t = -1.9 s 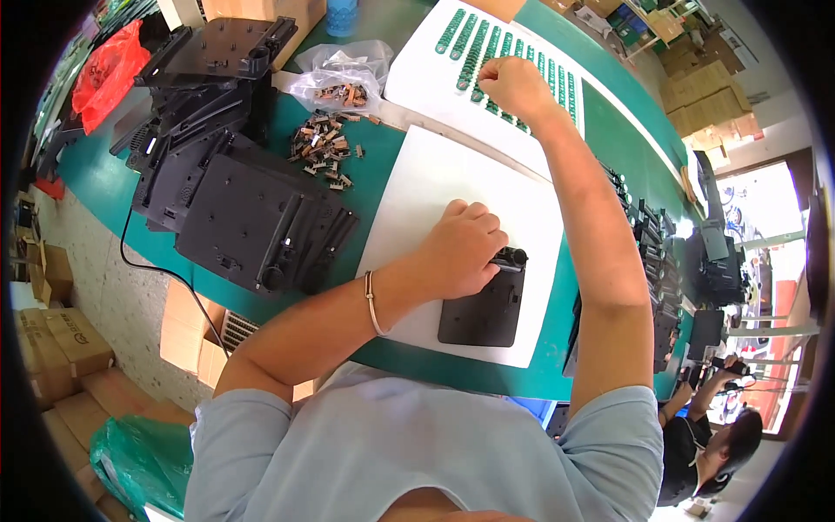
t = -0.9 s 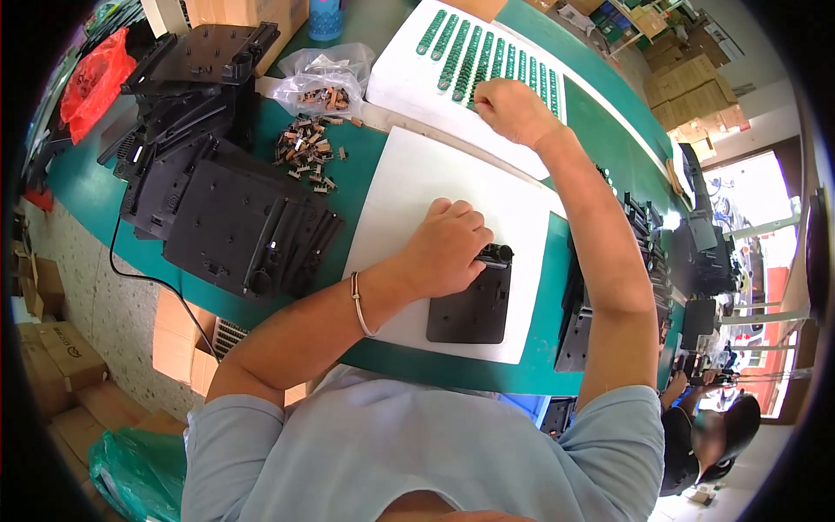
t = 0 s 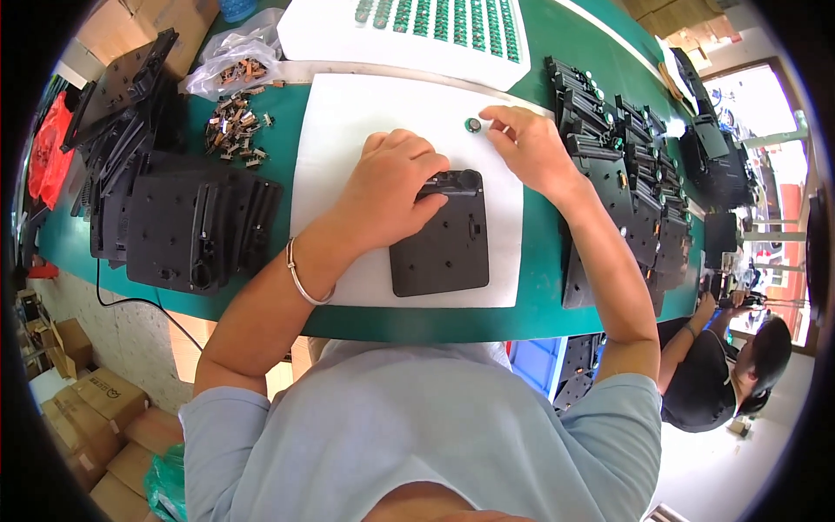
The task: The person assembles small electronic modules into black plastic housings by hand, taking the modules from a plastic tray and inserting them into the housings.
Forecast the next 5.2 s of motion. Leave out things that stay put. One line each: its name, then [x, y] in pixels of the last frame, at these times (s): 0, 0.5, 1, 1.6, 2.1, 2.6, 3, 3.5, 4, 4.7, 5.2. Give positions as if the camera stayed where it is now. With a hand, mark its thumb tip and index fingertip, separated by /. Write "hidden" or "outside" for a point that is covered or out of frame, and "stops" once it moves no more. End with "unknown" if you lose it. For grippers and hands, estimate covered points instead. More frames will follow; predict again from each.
black plastic housing: [440, 238] [439, 238] [440, 239] [439, 240] [438, 239] [438, 239] [448, 239] [459, 243] [452, 247] [441, 238] [438, 238]
round green circuit module: [472, 125] [474, 127] [471, 177] stops
small orange ribbon connector: [278, 84] [278, 84] [278, 84] [278, 84] [278, 84] [278, 84] [278, 84] [278, 84] [289, 80] [500, 169] hidden
left hand: [436, 200]/[443, 171] [436, 199]/[444, 169] [437, 198]/[444, 169] [436, 198]/[443, 169] [436, 197]/[445, 169] [436, 203]/[443, 174] [445, 201]/[450, 173] [455, 203]/[456, 179] [451, 176]/[475, 149] [440, 197]/[447, 169] [435, 196]/[443, 170]
right hand: [492, 132]/[487, 117] [477, 134]/[477, 119] [479, 186]/[476, 173] [480, 185]/[478, 169] [477, 183]/[475, 173] [485, 149]/[485, 136] [394, 58]/[393, 51] [309, 70]/[309, 65] [300, 80]/[305, 74] [513, 165]/[511, 168] [503, 165]/[511, 156]

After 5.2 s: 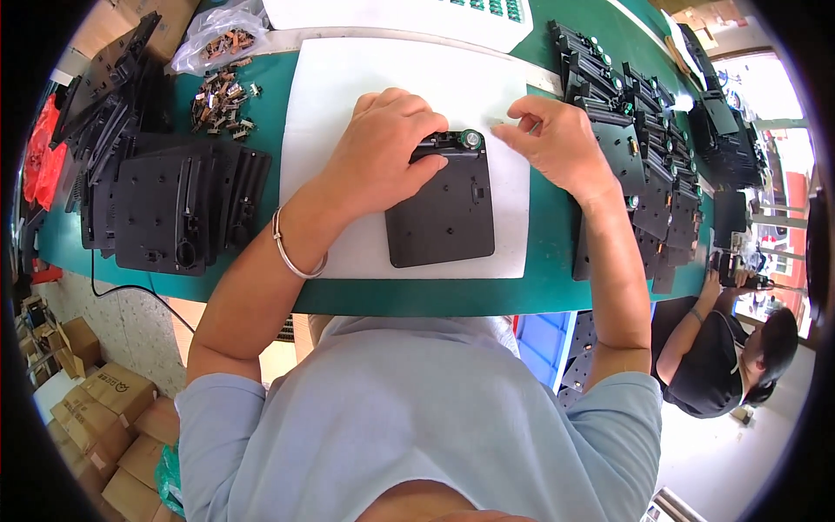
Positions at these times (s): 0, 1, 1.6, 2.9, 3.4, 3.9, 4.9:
black plastic housing: [440, 204] [439, 203] hidden [440, 202] [439, 202] [438, 202] [435, 186]
round green circuit module: [472, 140] [471, 139] hidden [472, 139] [471, 139] [471, 138] [469, 120]
small orange ribbon connector: hidden hidden [502, 138] [506, 136] [508, 149] [482, 191] [475, 173]
right hand: [507, 128]/[516, 119] [503, 140]/[512, 134] [508, 147]/[503, 129] [509, 142]/[510, 131] [513, 159]/[511, 144] [483, 201]/[483, 183] [510, 206]/[511, 193]

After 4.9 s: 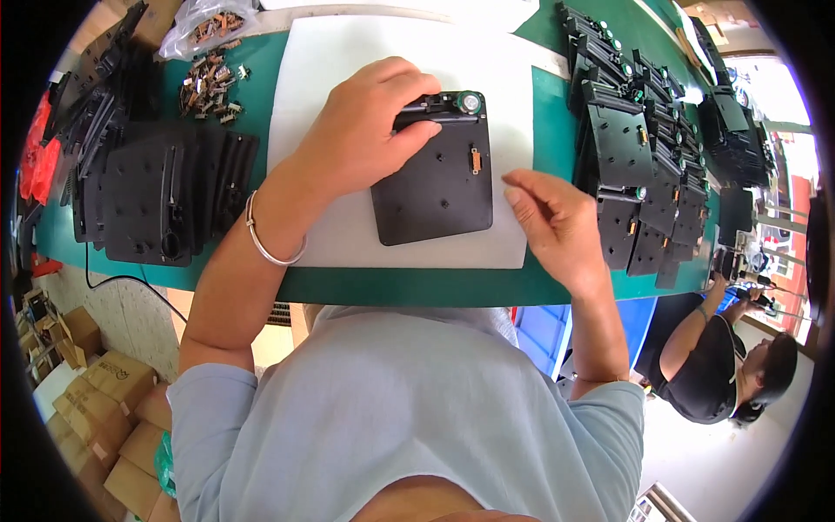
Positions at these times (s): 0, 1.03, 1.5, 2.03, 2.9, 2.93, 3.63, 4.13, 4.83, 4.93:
black plastic housing: [432, 171] [700, 77] [714, 180] [687, 226] [683, 221] [682, 221] hidden hidden hidden hidden
round green circuit module: [470, 102] [723, 53] [729, 168] [703, 212] [699, 203] [699, 203] hidden hidden hidden hidden
small orange ribbon connector: [475, 159] [724, 89] [728, 193] [697, 232] [693, 224] [693, 224] hidden hidden hidden hidden
left hand: [427, 127]/[434, 93] [341, 76]/[343, 54] [321, 78]/[323, 60] [322, 72]/[327, 56] [329, 75]/[332, 61] [329, 75]/[334, 62] [395, 89]/[396, 73] [429, 94]/[426, 72] [439, 89]/[435, 83] [422, 92]/[416, 84]
right hand: [512, 195]/[514, 181] [728, 133]/[716, 127] [721, 215]/[719, 215] [691, 256]/[689, 257] [691, 250]/[690, 251] [692, 250]/[690, 251] [720, 223]/[715, 206] [277, 74]/[283, 45] [194, 236]/[141, 161] [187, 249]/[138, 174]

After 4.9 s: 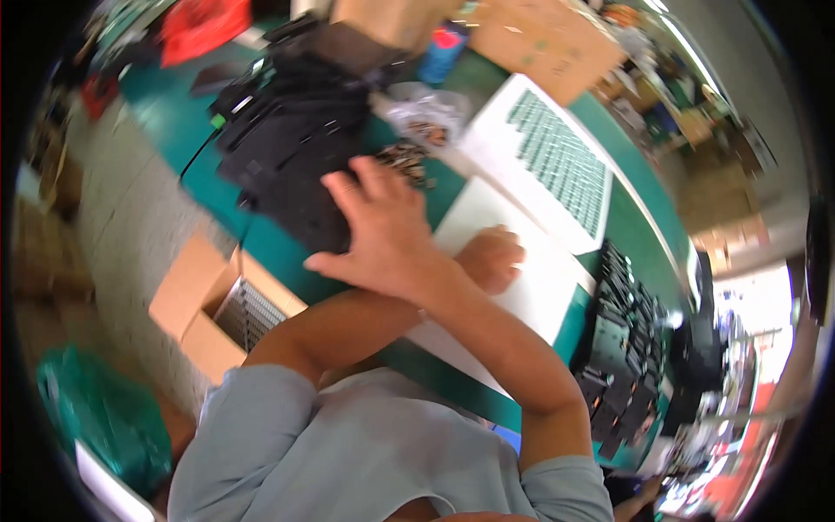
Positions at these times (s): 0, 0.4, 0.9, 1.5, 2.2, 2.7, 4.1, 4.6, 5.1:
black plastic housing: [317, 202] [530, 256] [532, 323] [516, 317] [528, 324] [504, 335] [502, 343] [506, 336] [505, 336]
round green circuit module: hidden hidden hidden hidden hidden hidden [556, 280] [553, 279] [558, 297]
left hand: [514, 270]/[516, 264] [517, 266]/[526, 260] [530, 266]/[539, 268] [513, 286]/[527, 260] [529, 308]/[534, 310] [525, 296]/[541, 260] [506, 317]/[517, 297] [505, 307]/[516, 290] [507, 308]/[517, 292]
right hand: [324, 259]/[339, 176] [538, 304]/[494, 240] [598, 319]/[536, 314] [548, 292]/[537, 287] [554, 300]/[545, 289] [527, 280]/[535, 267] [560, 291]/[564, 290] [553, 287]/[557, 273] [559, 305]/[563, 295]

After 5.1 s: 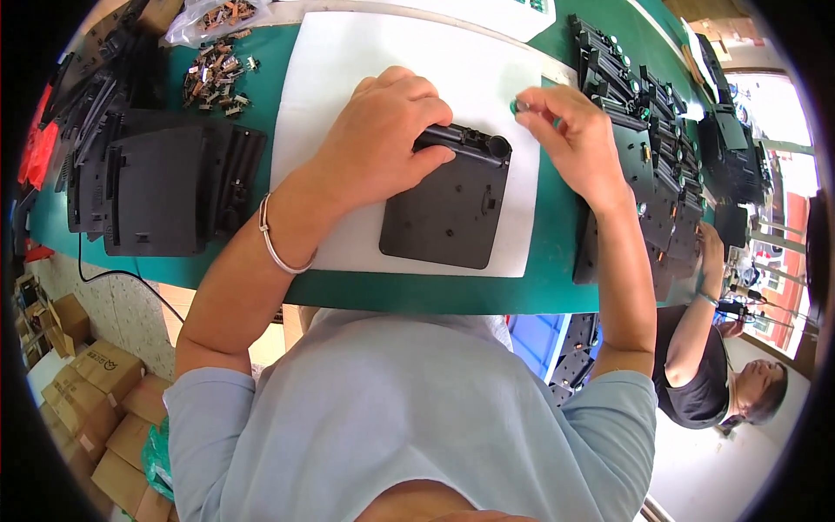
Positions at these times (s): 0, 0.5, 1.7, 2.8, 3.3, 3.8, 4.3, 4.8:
black plastic housing: [444, 201] [444, 201] [444, 197] [439, 196] [442, 198] [445, 196] [451, 205] [470, 205]
round green circuit module: [518, 107] [499, 142] [495, 147] [480, 149] [484, 151] [496, 145] [502, 150] [511, 147]
left hand: [442, 153]/[445, 125] [437, 148]/[443, 120] [434, 153]/[437, 126] [421, 158]/[427, 128] [425, 160]/[432, 128] [435, 151]/[438, 123] [448, 161]/[449, 135] [467, 147]/[471, 117]
right hand: [524, 118]/[524, 101] [502, 154]/[503, 137] [528, 140]/[525, 130] [508, 169]/[509, 139] [505, 182]/[514, 142] [541, 69]/[542, 71] outside [301, 48]/[294, 36]

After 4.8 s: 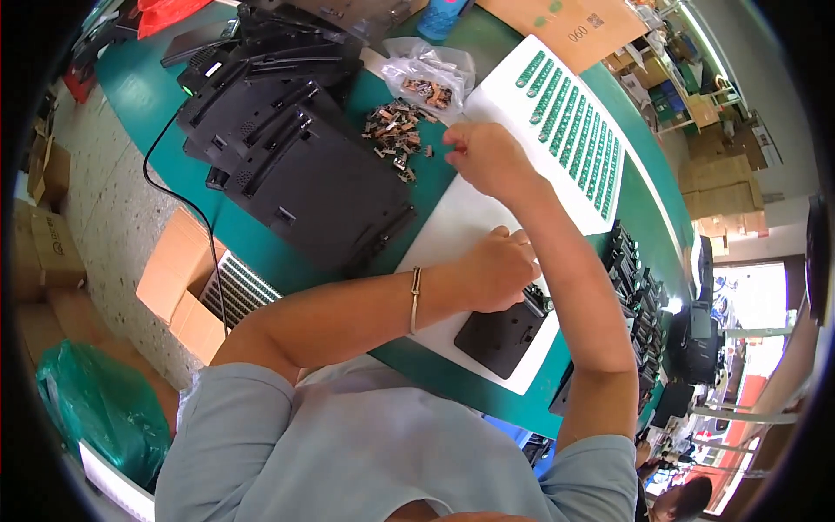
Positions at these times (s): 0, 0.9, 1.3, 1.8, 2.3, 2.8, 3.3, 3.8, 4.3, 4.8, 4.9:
black plastic housing: [504, 333] [501, 332] [497, 328] [495, 323] [496, 323] [498, 324] [497, 323] [499, 322] [499, 316] [521, 315] [558, 334]
round green circuit module: [548, 304] [547, 304] [547, 304] [546, 300] [547, 300] [548, 301] [548, 300] [548, 301] [546, 289] [555, 270] [595, 290]
small orange ribbon connector: [429, 150] [529, 268] [562, 315] [530, 333] [529, 332] [528, 334] [528, 332] [528, 332] [537, 328] [555, 320] [594, 340]
left hand: [518, 293]/[531, 274] [517, 295]/[538, 273] [509, 293]/[519, 276] [508, 287]/[520, 269] [518, 291]/[522, 272] [519, 292]/[523, 273] [517, 292]/[523, 273] [517, 292]/[522, 273] [508, 279]/[517, 263] [506, 267]/[513, 252] [513, 262]/[521, 244]
right hand: [452, 159]/[450, 144] [452, 154]/[454, 142] [561, 314]/[561, 304] [521, 339]/[527, 327] [523, 340]/[530, 329] [522, 341]/[529, 333] [524, 340]/[532, 331] [522, 340]/[531, 332] [533, 365]/[536, 356] [542, 360]/[530, 354] [580, 376]/[570, 368]

